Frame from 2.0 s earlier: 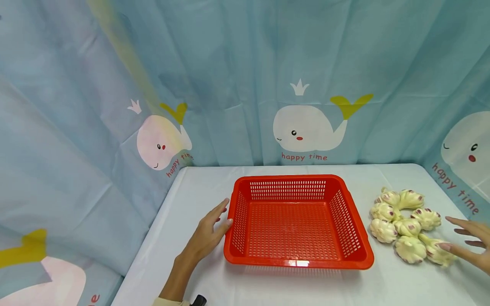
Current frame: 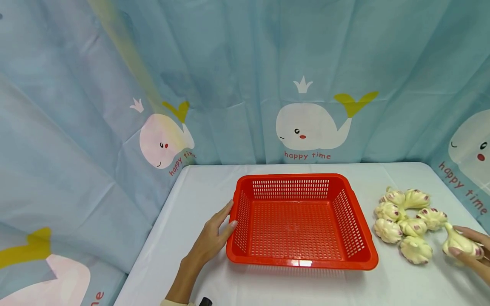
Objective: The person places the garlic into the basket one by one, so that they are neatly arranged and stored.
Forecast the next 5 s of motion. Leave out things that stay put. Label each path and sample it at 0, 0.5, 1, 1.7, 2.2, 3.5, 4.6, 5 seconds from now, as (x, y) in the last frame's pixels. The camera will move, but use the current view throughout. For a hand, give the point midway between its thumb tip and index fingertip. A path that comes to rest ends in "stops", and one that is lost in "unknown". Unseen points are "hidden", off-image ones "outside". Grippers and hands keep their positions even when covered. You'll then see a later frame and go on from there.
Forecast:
white garlic bulb: (460, 245) (442, 236) (418, 224) (387, 205) (370, 195) (325, 169) (298, 172) (289, 177)
right hand: (451, 235) (439, 229) (418, 221) (389, 206) (372, 197) (325, 170) (295, 174) (287, 179)

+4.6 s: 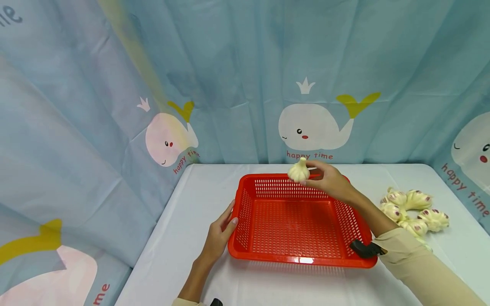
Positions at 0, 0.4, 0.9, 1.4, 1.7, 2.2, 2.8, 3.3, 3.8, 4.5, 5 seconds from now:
white garlic bulb: (299, 172) (291, 177) (282, 187) (275, 191) (271, 193) (266, 198) stops
right hand: (297, 173) (288, 178) (279, 188) (272, 192) (268, 194) (263, 200) (262, 202) (260, 202) (262, 201) (270, 189) (284, 187)

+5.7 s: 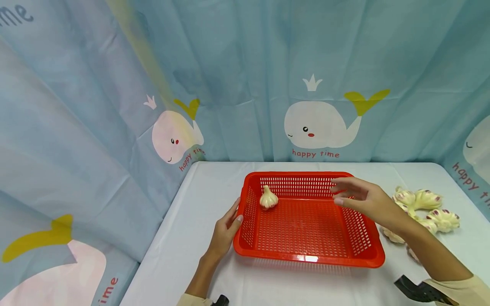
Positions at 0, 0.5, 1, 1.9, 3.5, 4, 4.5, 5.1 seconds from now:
white garlic bulb: (423, 250) (423, 250) (423, 250) (423, 250) hidden (423, 249) (423, 248) (423, 239)
right hand: (331, 193) (359, 200) (384, 210) (429, 227) unknown

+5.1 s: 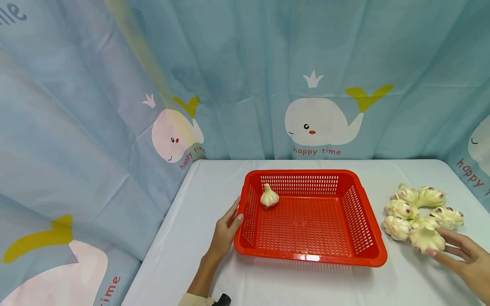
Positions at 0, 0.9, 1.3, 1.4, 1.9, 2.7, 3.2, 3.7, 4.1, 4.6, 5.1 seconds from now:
white garlic bulb: (426, 239) (406, 217) (396, 209) (393, 207) (376, 199) (357, 189) (349, 180) (341, 171) (334, 162) (326, 159) (314, 162)
right hand: (430, 234) (410, 217) (402, 211) (397, 209) (380, 203) (361, 193) (352, 182) (344, 172) (337, 163) (328, 159) (315, 162)

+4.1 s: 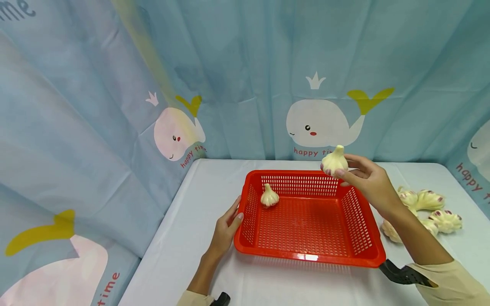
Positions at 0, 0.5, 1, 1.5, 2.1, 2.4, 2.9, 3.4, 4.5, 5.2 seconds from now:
white garlic bulb: (335, 163) (327, 160) (315, 163) (306, 169) (298, 177) (295, 183) (291, 189) (288, 194) (288, 197) (287, 199)
right hand: (337, 165) (329, 160) (315, 163) (305, 169) (296, 178) (292, 184) (288, 189) (285, 195) (286, 203) (288, 201)

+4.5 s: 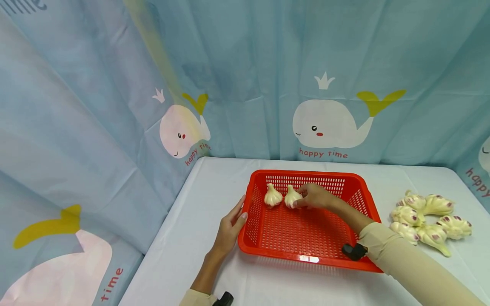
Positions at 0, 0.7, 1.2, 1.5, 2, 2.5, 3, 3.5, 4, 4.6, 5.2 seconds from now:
right hand: (290, 204) (292, 201) (299, 190) (303, 184) (316, 181) (340, 186) (358, 197) (376, 207) (391, 217) (407, 225) (411, 227)

